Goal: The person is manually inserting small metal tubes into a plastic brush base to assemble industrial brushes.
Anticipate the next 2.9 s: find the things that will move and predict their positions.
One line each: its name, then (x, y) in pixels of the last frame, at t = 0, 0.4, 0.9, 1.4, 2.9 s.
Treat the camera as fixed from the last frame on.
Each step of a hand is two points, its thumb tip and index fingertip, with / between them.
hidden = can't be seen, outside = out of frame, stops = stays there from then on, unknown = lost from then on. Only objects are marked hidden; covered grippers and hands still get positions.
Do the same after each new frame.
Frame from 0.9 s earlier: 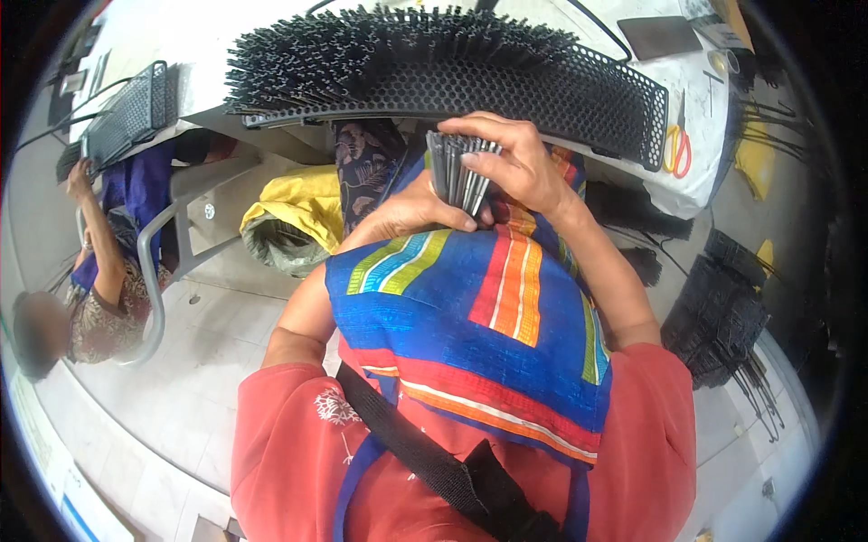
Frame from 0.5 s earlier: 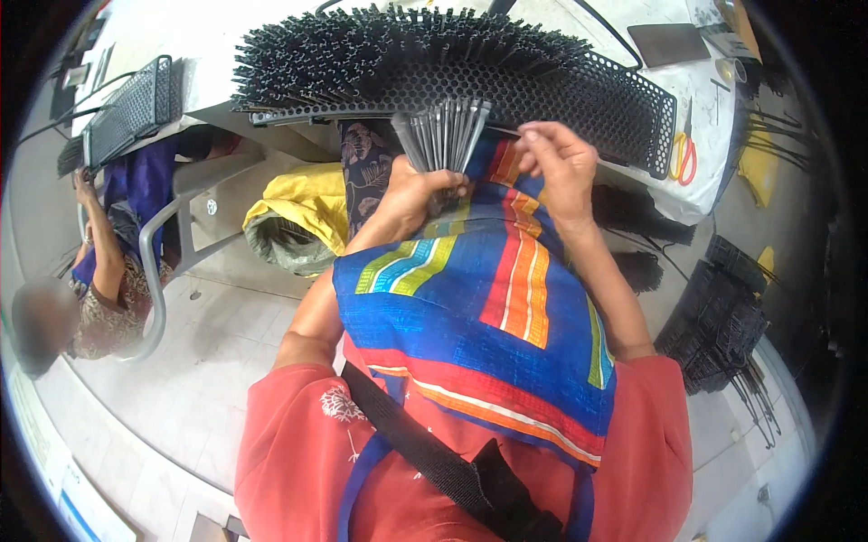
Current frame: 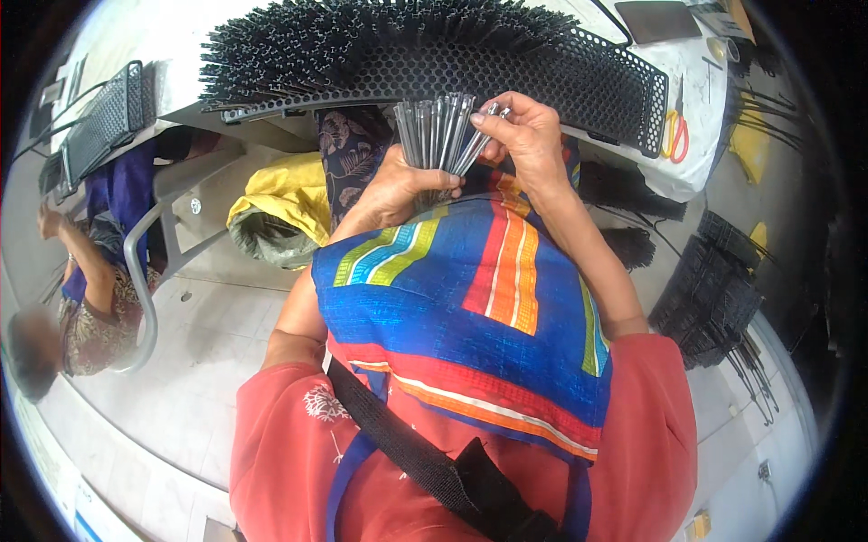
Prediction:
bundle of thin metal tubes: (433, 142) (415, 134) (413, 136) (414, 135) (421, 134)
thin metal tube: (476, 141) (484, 133) (476, 37) hidden hidden
thin metal tube: hidden hidden (449, 134) (447, 135) (505, 77)
left hand: (457, 183)/(460, 158) (445, 167)/(444, 153) (445, 164)/(445, 152) stops
right hand: (474, 117)/(478, 112) (503, 100)/(502, 97) (499, 31)/(505, 24) (452, 19)/(458, 10) (534, 55)/(535, 49)

